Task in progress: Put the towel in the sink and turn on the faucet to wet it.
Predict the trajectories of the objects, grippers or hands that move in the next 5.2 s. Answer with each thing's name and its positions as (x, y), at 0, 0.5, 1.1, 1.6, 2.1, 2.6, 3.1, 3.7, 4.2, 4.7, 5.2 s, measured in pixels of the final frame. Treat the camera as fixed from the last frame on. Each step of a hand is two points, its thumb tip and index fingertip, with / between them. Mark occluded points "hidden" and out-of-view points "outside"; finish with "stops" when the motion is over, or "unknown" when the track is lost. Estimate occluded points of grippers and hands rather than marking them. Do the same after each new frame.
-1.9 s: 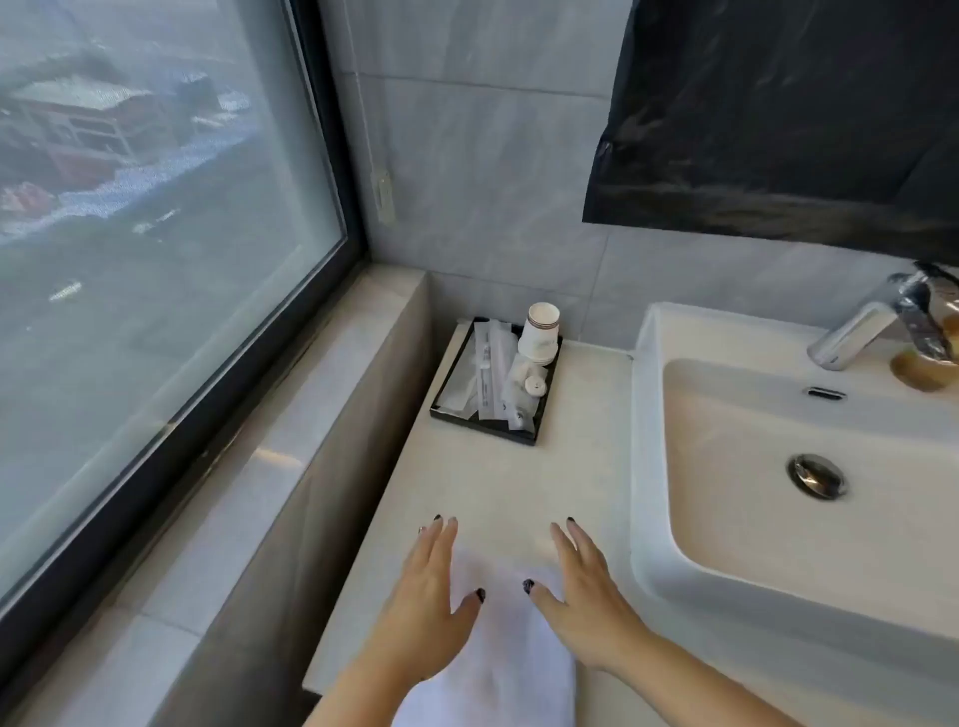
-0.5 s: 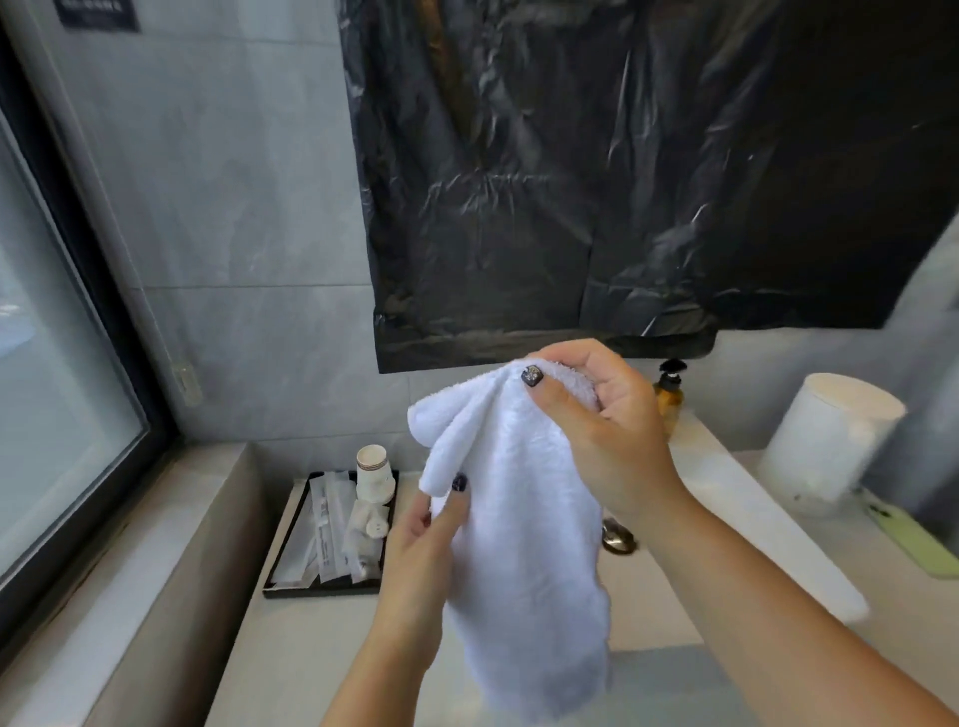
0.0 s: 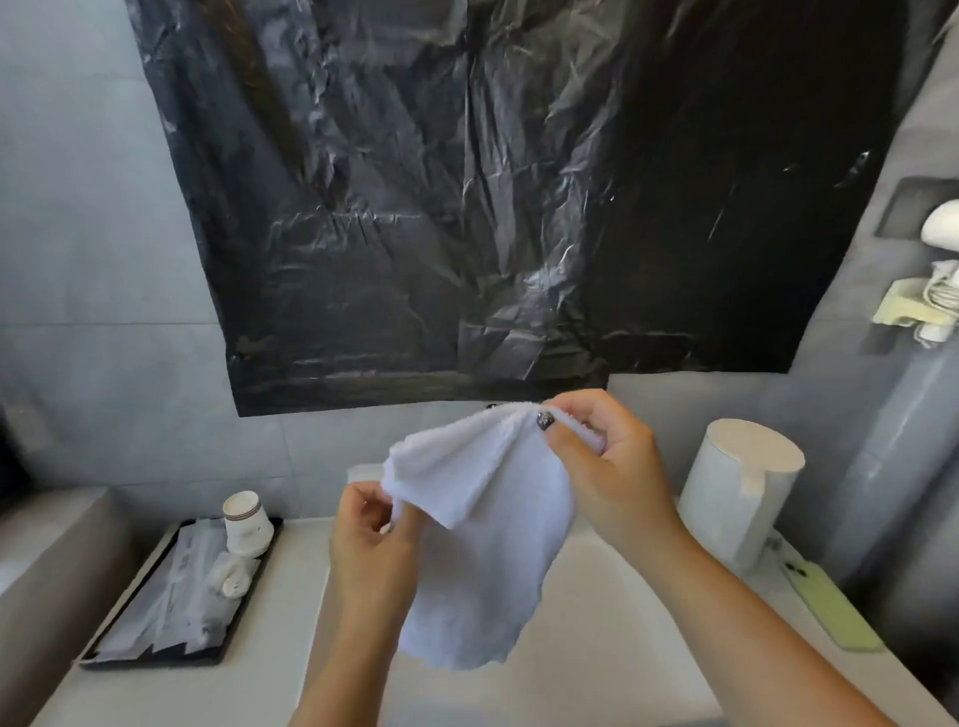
white towel: (477, 532) (516, 623) (504, 596) (521, 551) (519, 620) (546, 644) (573, 595) (574, 513) (570, 513) (569, 517) (556, 552)
left hand: (427, 491)/(405, 504) (469, 607)/(448, 607) (467, 547)/(473, 555) (533, 403)/(530, 413) (486, 589)/(446, 590) (522, 609)/(525, 641) (552, 518)/(559, 518) (532, 441)/(540, 440) (535, 430)/(531, 444) (528, 440)/(529, 442) (528, 489)/(552, 477)
right hand: (544, 420)/(542, 414) (565, 586)/(561, 568) (543, 525)/(532, 521) (547, 501)/(562, 442) (545, 550)/(588, 547) (573, 602)/(610, 613) (591, 535)/(586, 536) (567, 432)/(547, 401) (565, 430)/(542, 409) (581, 431)/(547, 408) (529, 456)/(519, 451)

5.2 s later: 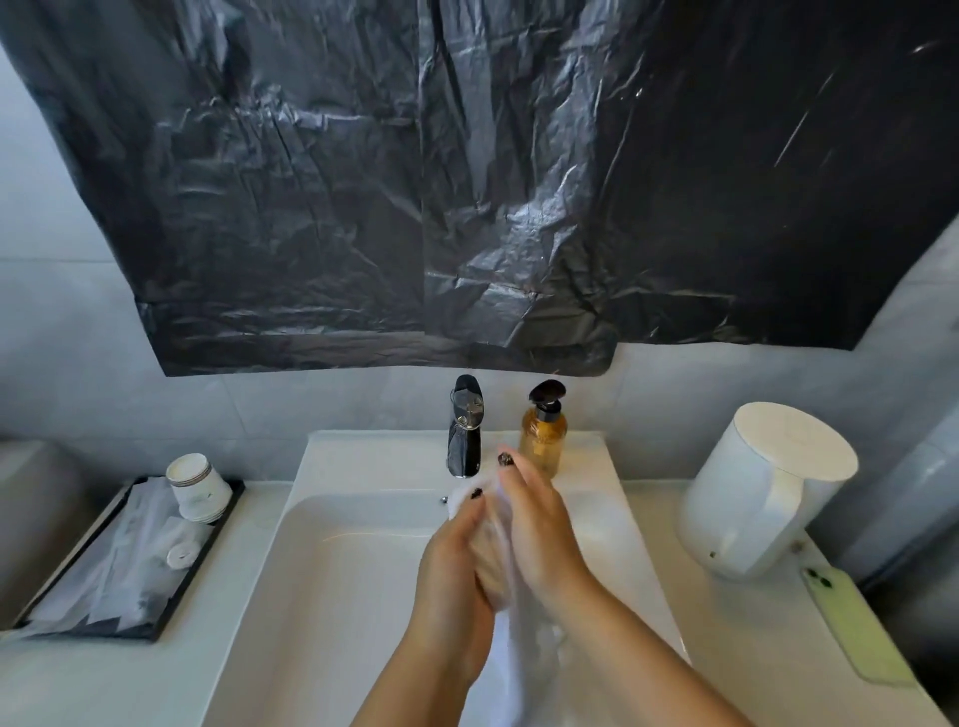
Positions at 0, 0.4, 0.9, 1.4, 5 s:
white towel: (509, 600) (473, 643) (515, 608) (514, 612) hidden
left hand: (485, 505)/(519, 490) (441, 564)/(479, 565) (521, 500)/(528, 505) (532, 523)/(529, 526) unknown
right hand: (491, 461)/(480, 452) (481, 558)/(463, 572) (575, 598)/(566, 606) (588, 572)/(575, 567) unknown

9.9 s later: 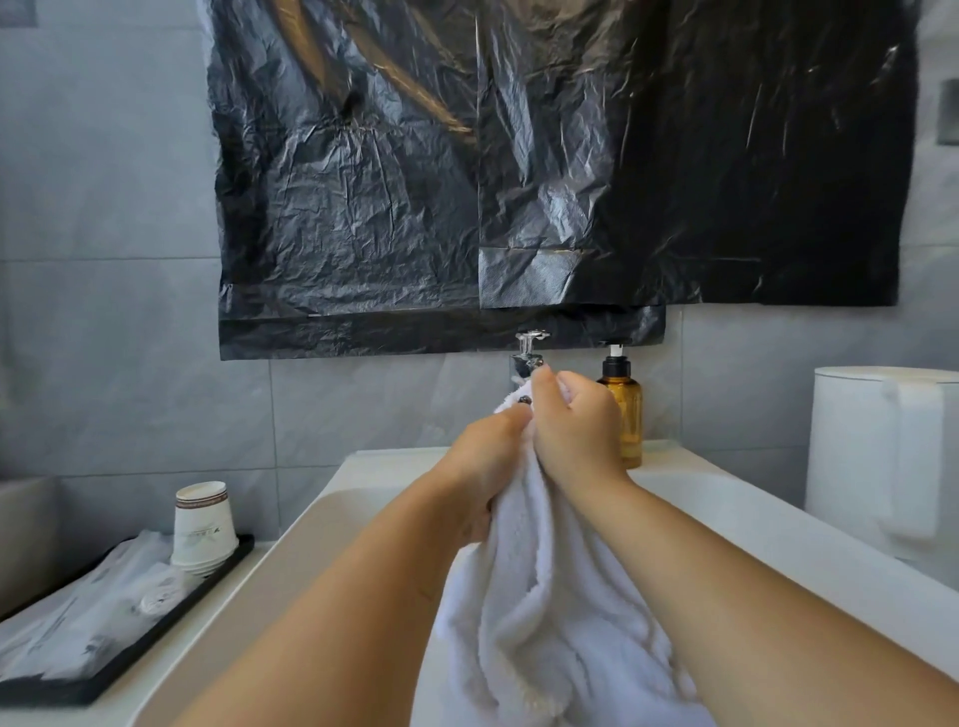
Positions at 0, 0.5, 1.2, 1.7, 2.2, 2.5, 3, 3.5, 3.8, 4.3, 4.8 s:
white towel: (542, 592) (530, 594) (552, 594) (545, 591) (534, 587) (532, 581) (568, 561) (539, 536) (588, 528) (496, 524) (534, 536)
left hand: (538, 418)/(563, 441) (522, 412)/(534, 433) (569, 436)/(584, 462) (552, 408)/(577, 436) (521, 398)/(535, 410) (502, 352)/(511, 391) (605, 478)/(551, 466) (484, 418)/(489, 428) (588, 519)/(555, 512) (423, 405)/(444, 428) (492, 420)/(530, 441)
right hand: (540, 363)/(561, 412) (515, 369)/(530, 421) (560, 400)/(553, 420) (563, 375)/(563, 412) (526, 381)/(543, 421) (485, 410)/(464, 471) (614, 345)/(608, 374) (496, 413)/(509, 431) (635, 358)/(636, 371) (460, 404)/(490, 429) (512, 392)/(533, 425)

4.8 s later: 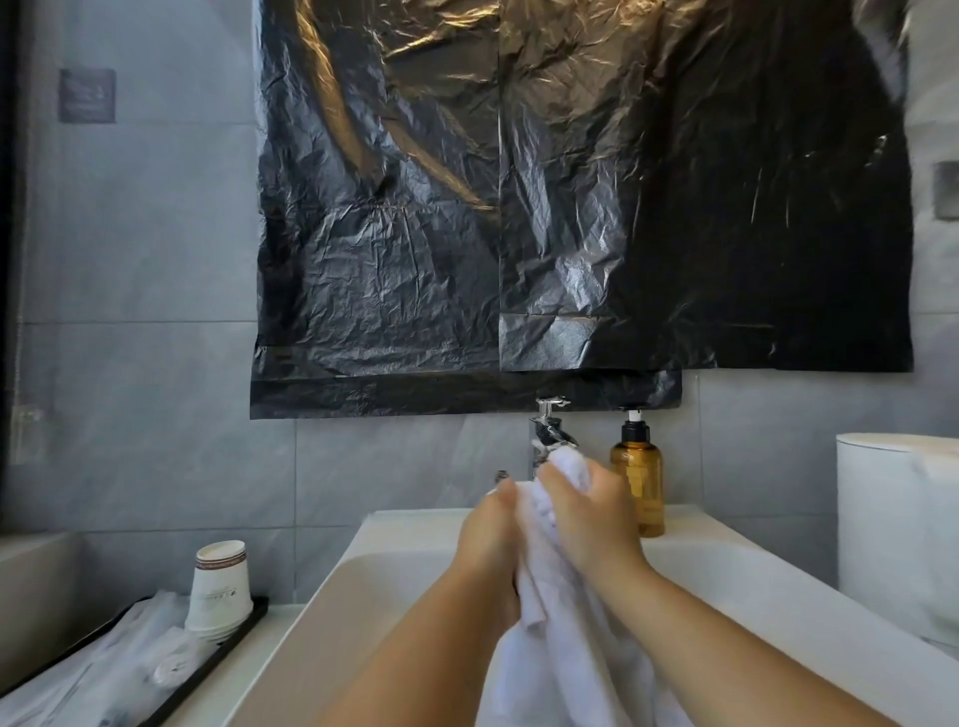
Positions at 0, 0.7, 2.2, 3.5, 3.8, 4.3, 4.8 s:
white towel: (562, 615) (571, 619) (565, 644) (534, 643) (440, 615) (489, 707) (454, 616)
round chrome drain stopper: (573, 709) (573, 709) (573, 709) (573, 709) (573, 709) (592, 703) (578, 706)
left hand: (516, 490)/(554, 512) (568, 481)/(612, 525) (481, 476)/(529, 497) (450, 459)/(460, 469) (395, 439)/(373, 411) (533, 709)/(510, 691) (473, 505)/(432, 493)
right hand: (537, 463)/(559, 498) (592, 456)/(589, 487) (509, 460)/(528, 503) (578, 444)/(562, 472) (551, 651)/(567, 655) (572, 645)/(568, 645) (553, 671)/(561, 667)

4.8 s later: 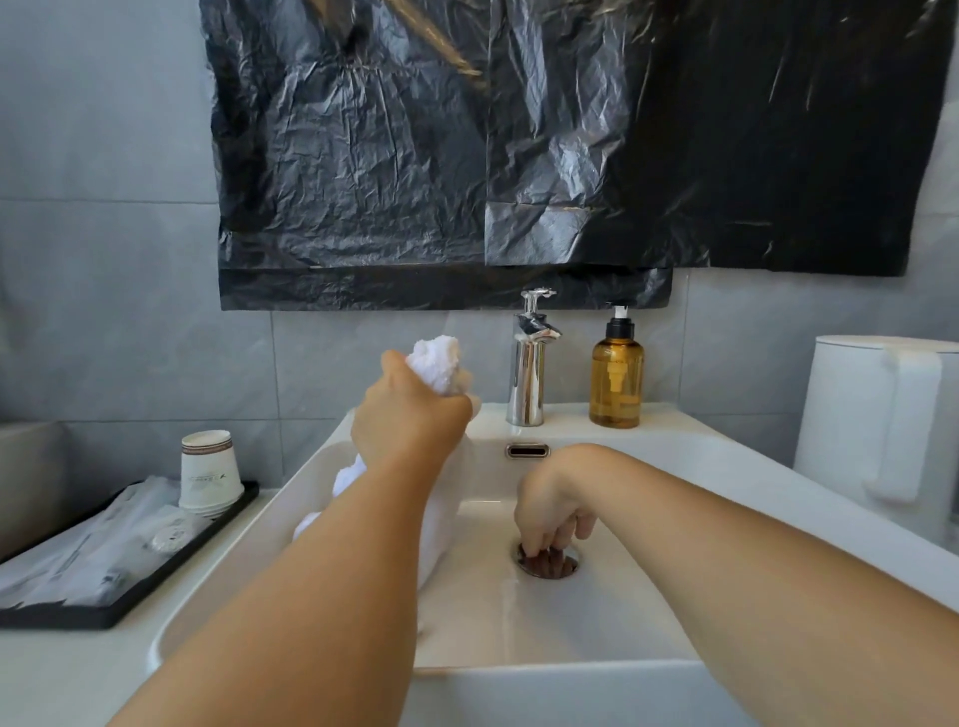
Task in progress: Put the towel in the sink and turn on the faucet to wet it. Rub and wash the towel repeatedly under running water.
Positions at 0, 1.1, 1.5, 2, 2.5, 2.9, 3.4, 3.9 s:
white towel: (435, 487) (500, 487) (521, 518) (523, 527) (530, 509) (506, 502) (530, 485) (512, 511)
left hand: (455, 389)/(413, 377) (548, 400)/(516, 410) (533, 397)/(529, 418) (539, 436)/(554, 432) (563, 385)/(557, 424) (530, 381)/(530, 406) (562, 390)/(548, 407) (533, 406)/(500, 416)
right hand: (526, 535)/(534, 533) (558, 294)/(560, 279) (559, 273)/(548, 279) (583, 386)/(581, 386) (552, 354)/(553, 373) (538, 384)/(550, 409) (615, 308)/(614, 320) (533, 421)/(545, 435)

